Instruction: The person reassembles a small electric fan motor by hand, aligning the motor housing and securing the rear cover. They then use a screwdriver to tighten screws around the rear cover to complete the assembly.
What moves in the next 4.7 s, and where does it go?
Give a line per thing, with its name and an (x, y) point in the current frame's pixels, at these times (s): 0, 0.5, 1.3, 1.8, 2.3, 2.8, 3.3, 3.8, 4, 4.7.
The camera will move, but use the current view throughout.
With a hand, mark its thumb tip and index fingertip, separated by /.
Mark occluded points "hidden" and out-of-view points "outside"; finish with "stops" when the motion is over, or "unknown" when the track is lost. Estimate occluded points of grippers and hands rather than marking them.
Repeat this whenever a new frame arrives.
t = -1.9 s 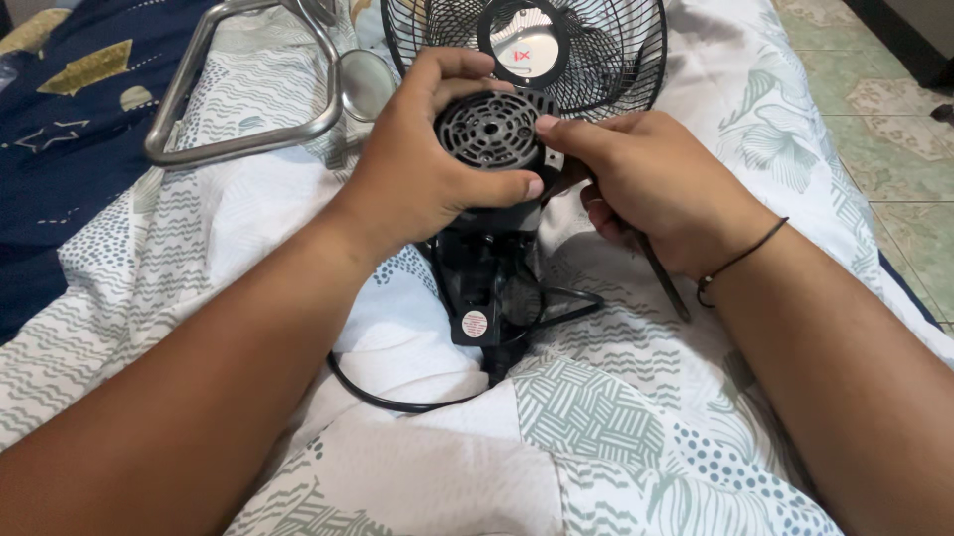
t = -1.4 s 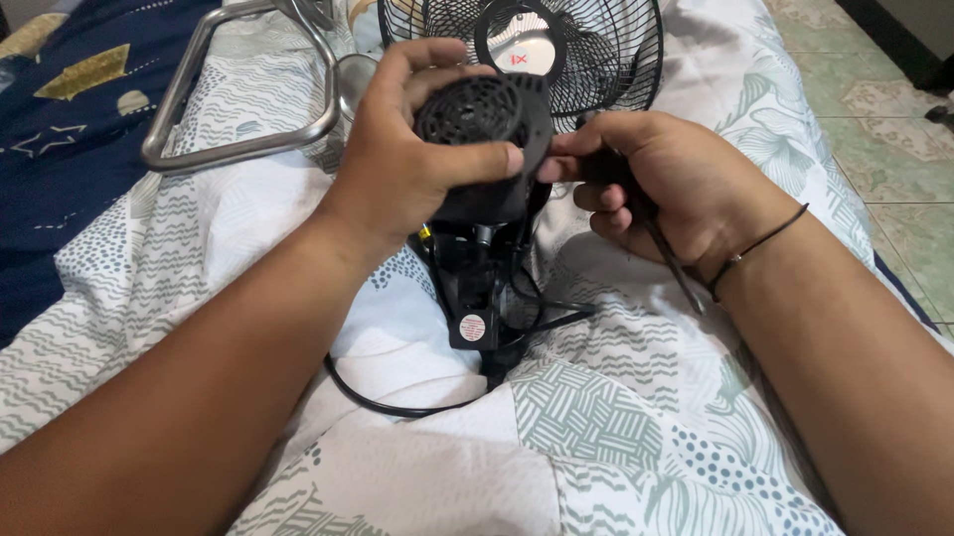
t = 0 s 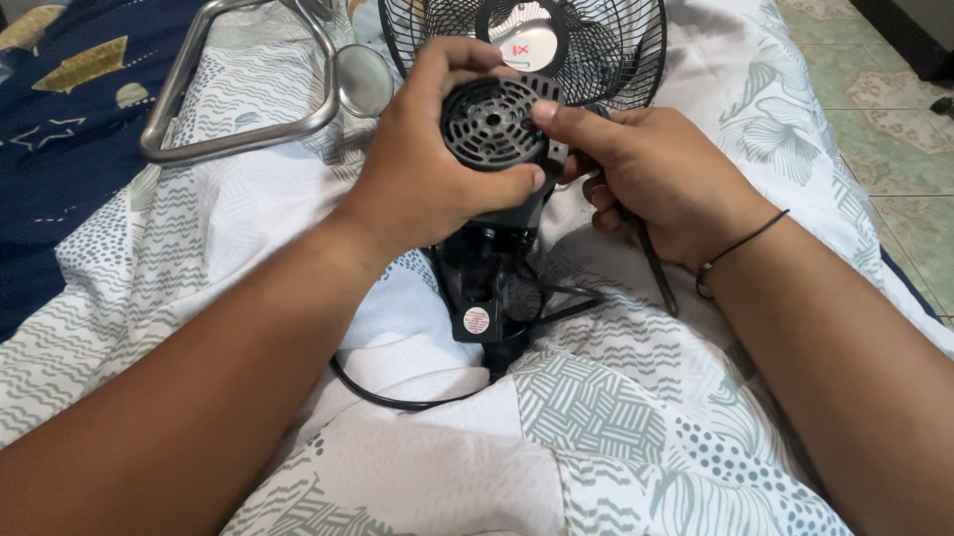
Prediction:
black fan motor assembly: (496, 171) (498, 178) (491, 190) (495, 195) (493, 181) (496, 141) (506, 143) (499, 157) (501, 157) (485, 167)
black-handled screwdriver: (632, 220) (634, 216) (630, 217) (643, 224) (640, 224) (628, 224) (617, 228) (613, 228) (612, 230) (643, 142)
left hand: (533, 179)/(492, 60) (446, 101)/(432, 101) (446, 122)/(446, 147) (498, 149)/(497, 173) (487, 133)/(510, 153) (485, 87)/(543, 101) (512, 95)/(565, 129) (477, 100)/(551, 132) (475, 86)/(551, 132) (455, 109)/(512, 121)
right hand: (547, 117)/(572, 167) (553, 129)/(562, 163) (536, 141)/(549, 178) (539, 144)/(555, 182) (557, 136)/(554, 172) (571, 75)/(535, 169) (590, 67)/(534, 191) (569, 92)/(539, 209) (568, 90)/(533, 206) (642, 29)/(612, 44)

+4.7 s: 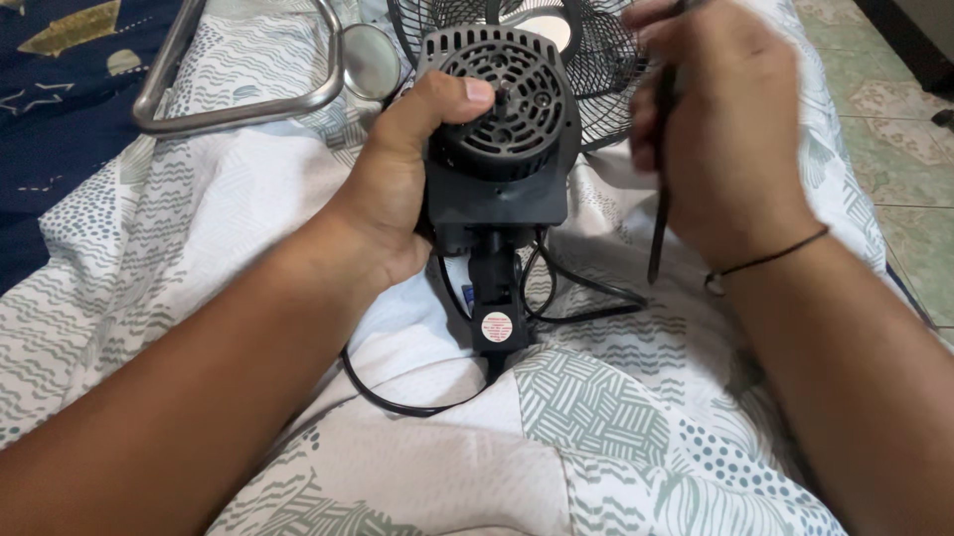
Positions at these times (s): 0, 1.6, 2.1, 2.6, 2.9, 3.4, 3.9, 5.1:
black fan motor assembly: (498, 152) (515, 183) (508, 161) (500, 159) (504, 159) (491, 108) (473, 57) (460, 88)
black-handled screwdriver: (663, 134) (646, 49) (759, 137) (744, 198) (736, 212) (716, 202) (638, 159) (609, 168)
left hand: (473, 88)/(528, 105) (508, 127)/(538, 142) (505, 129)/(458, 98) (539, 167)/(421, 75) (539, 175)/(419, 75) (526, 136)/outside (489, 83)/outside (478, 128)/outside
right hand: (672, 13)/(637, 29) outside (719, 166)/(773, 121) (728, 237)/(774, 248) (713, 226)/(741, 210) (689, 225)/(719, 220) (624, 176)/(626, 168) (614, 191)/(626, 185)

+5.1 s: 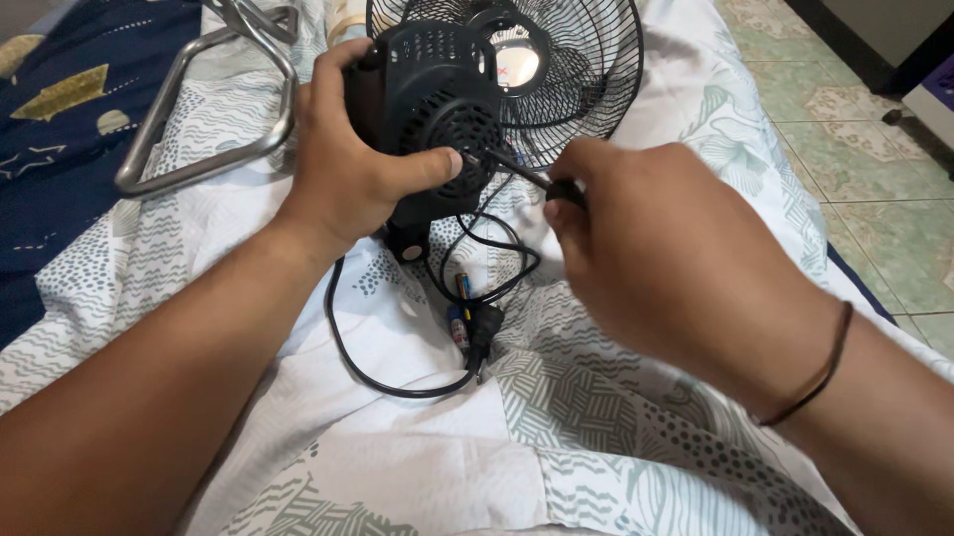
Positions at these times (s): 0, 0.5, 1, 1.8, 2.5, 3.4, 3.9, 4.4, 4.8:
black fan motor assembly: (429, 131) (430, 129) (438, 137) (439, 141) (440, 138) (443, 148) (447, 155) (437, 146) (436, 144)
black-handled screwdriver: (563, 191) (565, 190) (577, 197) (590, 212) (568, 191) (572, 220) (574, 234) (564, 214) (578, 217)
left hand: (448, 164)/(359, 48) (450, 162)/(352, 51) (458, 170)/(367, 48) (458, 176)/(376, 54) (456, 174)/(372, 51) (461, 193)/(381, 50) (459, 199)/(393, 58) (452, 186)/(378, 53) (449, 183)/(378, 56)
right hand: (568, 210)/(580, 204) (558, 216)/(551, 211) (576, 221)/(572, 228) (588, 193)/(574, 218) (586, 217)/(615, 253) (578, 235)/(594, 252) (591, 222)/(603, 253) (571, 233)/(604, 265) (582, 246)/(586, 231)

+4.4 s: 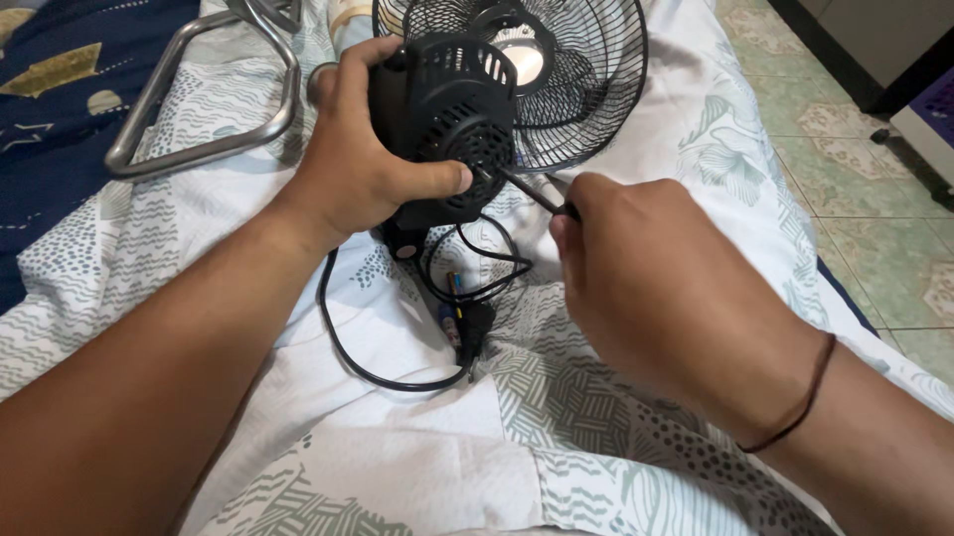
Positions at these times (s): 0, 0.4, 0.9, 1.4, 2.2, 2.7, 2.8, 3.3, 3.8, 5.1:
black fan motor assembly: (443, 140) (441, 138) (436, 134) (434, 130) (437, 132) (443, 142) (443, 137) (448, 144) (456, 148) (466, 197)
black-handled screwdriver: (568, 213) (581, 217) (559, 235) (567, 215) (597, 206) (601, 211) (598, 224) (612, 226) (607, 246) (578, 192)
left hand: (456, 181)/(388, 44) (452, 177)/(387, 46) (445, 173)/(376, 52) (444, 166)/(376, 31) (453, 174)/(379, 24) (456, 185)/(388, 32) (453, 183)/(383, 41) (461, 189)/(398, 39) (466, 191)/(411, 42) (445, 112)/(475, 136)
right hand: (574, 232)/(605, 265) (585, 246)/(589, 231) (556, 266)/(561, 248) (564, 242)/(564, 219) (562, 203)/(541, 219) (569, 206)/(542, 221) (572, 214)/(550, 223) (594, 220)/(570, 222) (592, 212)/(554, 235) (525, 172)/(532, 192)

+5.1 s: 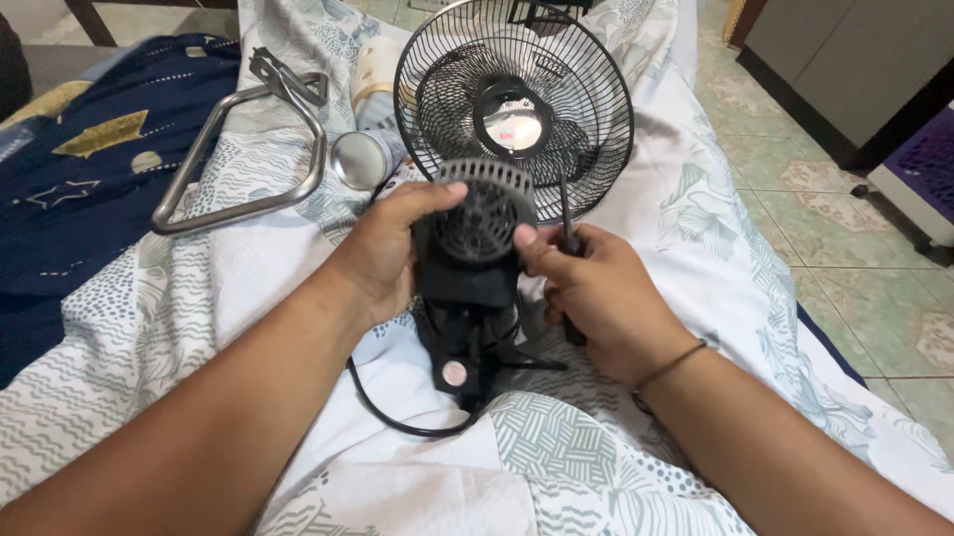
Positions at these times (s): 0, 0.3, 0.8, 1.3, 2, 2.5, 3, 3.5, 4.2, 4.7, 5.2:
black fan motor assembly: (474, 256) (478, 258) (433, 254) (401, 187) (403, 214) (405, 218) (409, 222) (407, 223) (409, 226) (473, 262) (482, 262)
black-handled screwdriver: (571, 253) (573, 253) (589, 250) (576, 283) (526, 337) (549, 329) (474, 303) (464, 309) (552, 319) (611, 265) (558, 198)
left hand: (458, 187)/(483, 205) (439, 185)/(464, 190) (384, 193)/(417, 192) (341, 150)/(379, 134) (345, 146)/(374, 149) (352, 147)/(379, 153) (353, 154)/(373, 155) (355, 155)/(381, 157) (356, 157)/(382, 159) (433, 199)/(443, 206) (463, 216)/(454, 207)
right hand: (525, 236)/(531, 251) (528, 242)/(535, 245) (565, 203)/(546, 226) (534, 255)/(529, 274) (498, 334)/(484, 356) (540, 352)/(557, 359) (486, 343)/(504, 335) (471, 344)/(489, 334) (518, 328)/(531, 325) (573, 235)/(569, 236) (506, 224)/(528, 195)

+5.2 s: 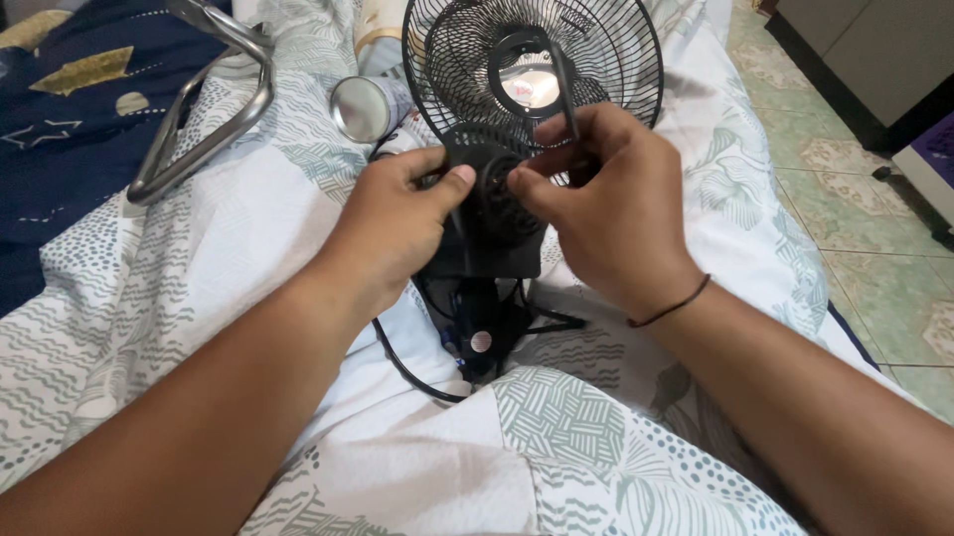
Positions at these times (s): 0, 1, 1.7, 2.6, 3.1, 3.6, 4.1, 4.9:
black fan motor assembly: (486, 220) (494, 226) (496, 226) (497, 228) (496, 228) (497, 223) (504, 225) (509, 229)
black-handled screwdriver: (575, 149) (581, 162) (580, 166) (568, 184) (563, 187) (604, 159) (651, 189) (638, 179)
left hand: (468, 168)/(458, 160) (486, 179)/(494, 176) (488, 184)/(488, 169) (491, 184)/(483, 162) (491, 184)/(478, 160) (476, 181)/(500, 169) (513, 214)/(508, 189) (536, 219)/(523, 193)
right hand: (516, 177)/(541, 145) (517, 202)/(535, 164) (525, 198)/(536, 153) (522, 205)/(526, 190) (519, 199)/(539, 203) (585, 203)/(568, 145) (651, 212)/(648, 174) (640, 197)/(616, 149)

